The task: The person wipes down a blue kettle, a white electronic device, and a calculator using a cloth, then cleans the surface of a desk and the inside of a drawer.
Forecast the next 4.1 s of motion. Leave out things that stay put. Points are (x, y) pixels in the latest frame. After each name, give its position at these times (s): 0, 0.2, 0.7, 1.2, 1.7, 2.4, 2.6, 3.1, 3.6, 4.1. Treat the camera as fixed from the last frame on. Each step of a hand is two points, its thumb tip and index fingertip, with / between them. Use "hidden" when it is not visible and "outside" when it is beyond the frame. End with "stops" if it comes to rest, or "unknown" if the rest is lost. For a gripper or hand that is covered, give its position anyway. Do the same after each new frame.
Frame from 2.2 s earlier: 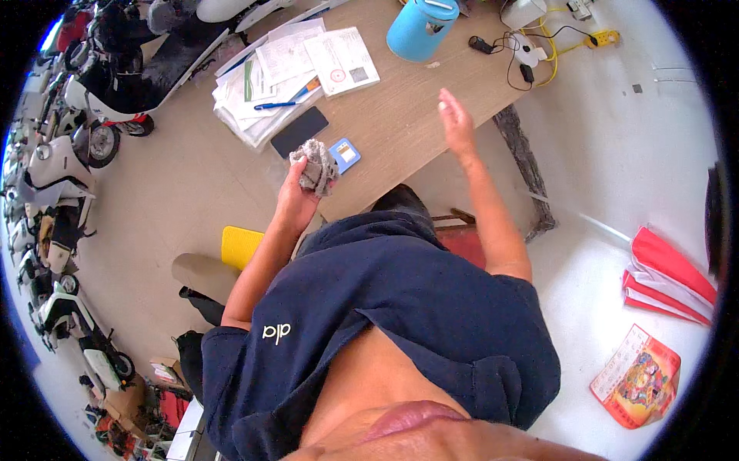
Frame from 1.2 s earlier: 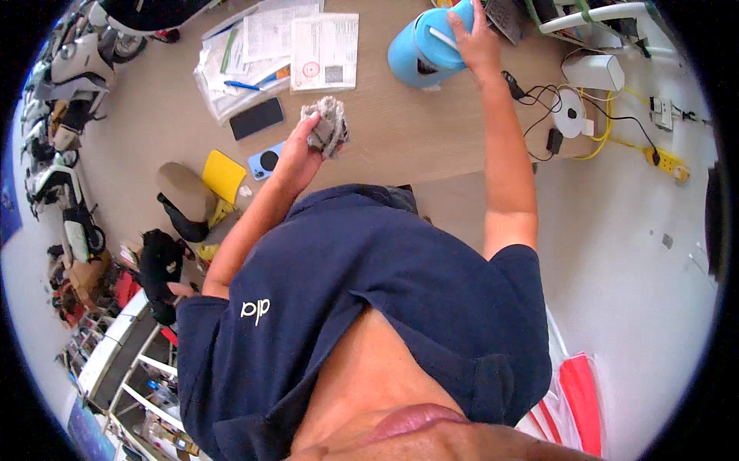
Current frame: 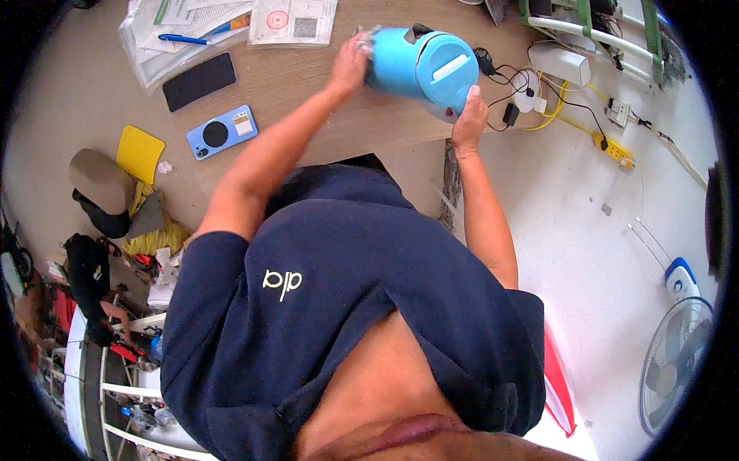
grey cleaning cloth: (366, 46) (403, 42) (378, 38) (417, 68) (463, 59) (448, 64) (408, 58) (415, 36) (432, 66) (427, 60)
blue electric kettle: (423, 67) (437, 71) (428, 69) (420, 51) (413, 64) (422, 61) (425, 65) (430, 67) (439, 51) (441, 46)
left hand: (366, 48)/(364, 30) (400, 48)/(406, 30) (374, 43)/(378, 30) (421, 77)/(428, 39) (479, 54)/(475, 46) (448, 69)/(459, 38) (447, 67)/(456, 36) (452, 68)/(458, 37) (472, 33)/outside (447, 49)/(467, 4)
right hand: (474, 88)/(454, 100) (475, 92)/(457, 101) (466, 87)/(447, 91) (451, 71)/(431, 73) (455, 73)/(444, 66) (443, 74)/(449, 50) (418, 51)/(410, 35) (416, 32)/(405, 23) (455, 58)/(437, 48) (435, 61)/(449, 56)

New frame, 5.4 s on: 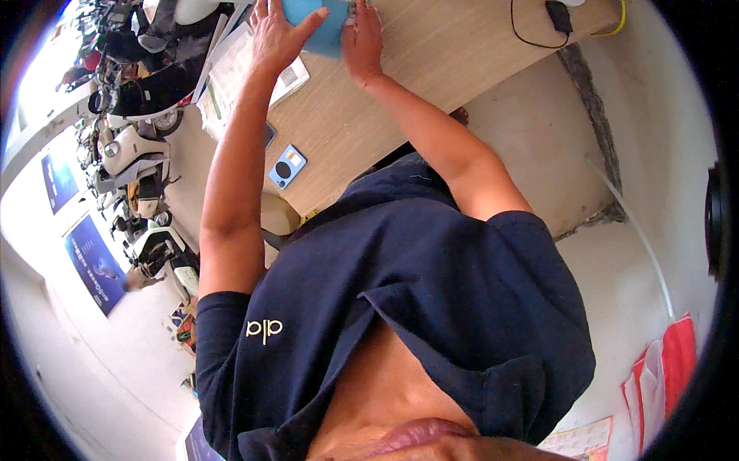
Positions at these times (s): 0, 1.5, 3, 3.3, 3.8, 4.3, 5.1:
grey cleaning cloth: (352, 14) (371, 32) (354, 119) (342, 139) (352, 151) (359, 150) (339, 162)
left hand: (325, 16)/outside (308, 5)/outside (335, 169)/(324, 157) (369, 147)/(331, 133) (362, 167)/(355, 147) (369, 166)/(358, 143) (357, 164)/(338, 151)
right hand: (354, 24)/(365, 3) outside (360, 119)/(346, 110) (347, 132)/(333, 127) (473, 90)/(462, 82) (470, 89)/(460, 85) (469, 84)/(460, 80)

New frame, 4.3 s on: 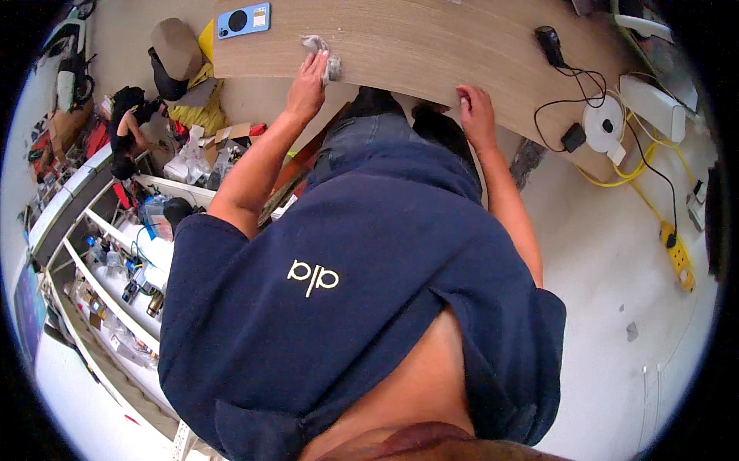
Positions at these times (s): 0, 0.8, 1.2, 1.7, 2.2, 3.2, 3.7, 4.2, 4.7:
grey cleaning cloth: (323, 58) (296, 53) (468, 79) (375, 26) (500, 20) (450, 20) (373, 12) (373, 13) (397, 37)
black corded handheld device: (550, 45) (550, 45) (550, 45) (550, 45) (544, 42) (561, 50) outside stops
black power adapter: (573, 137) (573, 137) (573, 137) (573, 137) (573, 137) (573, 137) (573, 137) (561, 114) (491, 8)
left hand: (318, 77)/(329, 52) (309, 67)/(304, 43) (443, 88)/(470, 70) (381, 41)/(377, 16) (487, 37)/(510, 19) (440, 32)/(456, 9) (371, 34)/(374, 7) (371, 33)/(374, 7) (391, 55)/(406, 32)
right hand: (463, 101)/(459, 90) (465, 97)/(462, 88) (485, 92)/(484, 79) (557, 82)/(571, 66) (545, 63)/(557, 55) (549, 58)/(555, 69) outside (547, 106)/(566, 120) (506, 51)/(515, 36)

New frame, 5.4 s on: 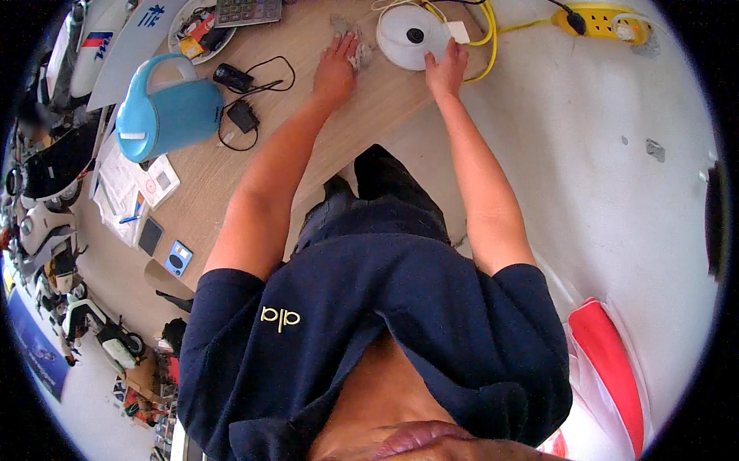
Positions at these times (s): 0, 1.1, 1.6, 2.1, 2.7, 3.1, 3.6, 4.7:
grey cleaning cloth: (352, 45) (331, 86) (315, 127) (350, 66) (357, 16) (354, 19) (332, 55) (313, 52)
grey desktop calculator: (248, 10) (248, 10) (248, 10) (248, 10) (248, 10) (248, 10) (248, 10) (220, 37)
round white kettle base: (412, 37) (377, 48) (377, 51) (377, 51) (388, 46) (389, 44) (385, 41) (384, 39)
left hand: (355, 71)/(357, 41) (336, 103)/(339, 87) (319, 145)/(321, 123) (356, 80)/(352, 53) (378, 32)/(394, 17) (381, 30)/(385, 15) (336, 59)/(336, 54) (212, 63)/(219, 58)
right hand: (426, 56)/(453, 38) (376, 99)/(379, 69) (407, 71)/(413, 67) (432, 60)/(423, 60) (397, 74)/(403, 51) (396, 76)/(402, 53) (400, 80)/(401, 57) (371, 82)/(365, 62)

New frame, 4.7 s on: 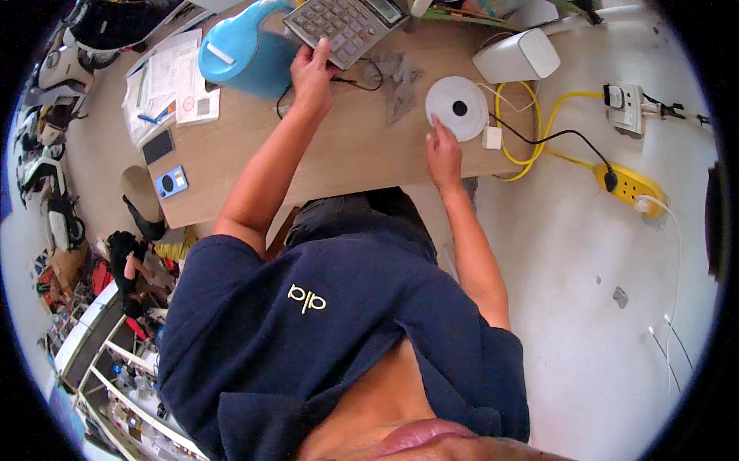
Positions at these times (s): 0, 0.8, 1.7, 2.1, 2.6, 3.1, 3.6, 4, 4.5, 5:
grey cleaning cloth: (400, 83) hidden (378, 138) (315, 139) (307, 131) (306, 142) stops
grey desktop calculator: (344, 23) (355, 120) (363, 137) (369, 137) (375, 134) (398, 116) (414, 111) (441, 130) (420, 151) (381, 153)
wooden chair with red seat: hidden (286, 277) (286, 277) (286, 277) (286, 277) (286, 277) (302, 283) (310, 283) (303, 277) (246, 275)
left hand: (323, 39)/(329, 38) (296, 140)/(317, 137) (342, 141)/(333, 134) (314, 127)/(316, 122) (316, 125)/(315, 118) (305, 195)/(296, 178) (341, 261)/(337, 255) (341, 269)/(340, 266) (329, 250)/(326, 246) (306, 228)/(302, 225)
right hand: (429, 136)/(434, 117) (406, 86)/(399, 81) (388, 156)/(392, 137) (414, 130)/(429, 123) (421, 126)/(423, 129) (423, 117)/(428, 116) (430, 122)/(443, 114) (445, 133)/(452, 126) (431, 148)/(440, 141) (398, 155)/(411, 147)

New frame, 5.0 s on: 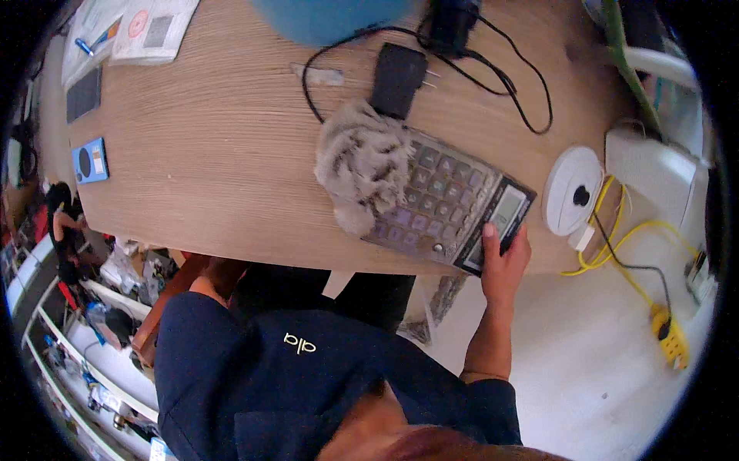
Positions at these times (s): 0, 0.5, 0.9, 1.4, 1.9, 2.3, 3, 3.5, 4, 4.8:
grey cleaning cloth: (363, 164) (363, 164) (363, 164) (275, 111) (390, 180) (375, 193) (396, 172) (314, 104) (346, 177) (331, 201)
grey desktop calculator: (448, 204) (455, 185) (425, 171) (373, 177) (379, 186) (374, 183) (366, 172) (378, 160) (371, 208) (360, 212)
wooden chair with red seat: (191, 288) (201, 325) (229, 391) stops
left hand: (275, 237)/(270, 231) (267, 192)/(262, 183) (296, 268)/(297, 260) (257, 101)/(268, 74) (405, 182)/(415, 163) (411, 206)/(413, 188) (465, 214)/(476, 196) (359, 69)/(349, 51) (326, 200)/(343, 182) (310, 212)/(315, 185)
right hand: (486, 225)/(500, 213) (499, 212)/(516, 186) (472, 201)/(500, 173) (454, 209)/(487, 176) (452, 210)/(480, 177) (449, 204)/(478, 173) (465, 216)/(478, 179) (444, 200)/(483, 172) (362, 213)/(398, 183) (354, 221)/(385, 185)

